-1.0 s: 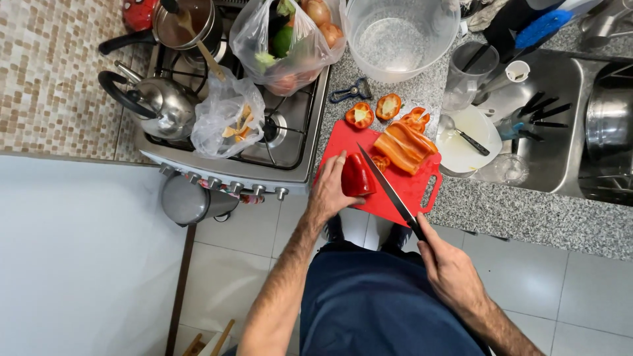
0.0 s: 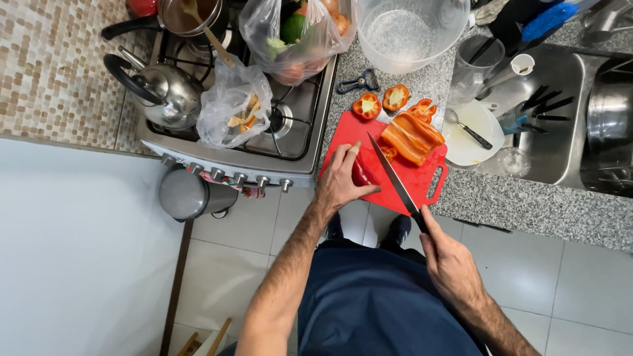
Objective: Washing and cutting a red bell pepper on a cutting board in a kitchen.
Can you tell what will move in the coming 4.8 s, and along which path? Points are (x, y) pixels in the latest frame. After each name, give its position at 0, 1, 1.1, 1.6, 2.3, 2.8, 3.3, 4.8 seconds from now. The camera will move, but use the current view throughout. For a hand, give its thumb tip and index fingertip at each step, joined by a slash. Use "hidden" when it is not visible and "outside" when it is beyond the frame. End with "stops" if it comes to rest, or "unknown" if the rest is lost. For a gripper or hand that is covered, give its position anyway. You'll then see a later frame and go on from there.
black-handled kitchen knife: (404, 194) (386, 200) (386, 200) (377, 189) (373, 183) (384, 144) (374, 132) (399, 169)
left hand: (378, 189)/(360, 142) (370, 196)/(347, 147) (371, 196)/(347, 148) (369, 196)/(348, 149) (368, 195)/(349, 150) (364, 196)/(349, 150) (363, 202)/(363, 158) (374, 196)/(361, 159)
right hand: (424, 242)/(424, 208) (409, 246)/(408, 215) (407, 246)/(405, 214) (398, 237)/(395, 205) (390, 225)/(388, 195) (385, 192)/(400, 187) (371, 180)/(384, 171) (413, 206)/(422, 201)

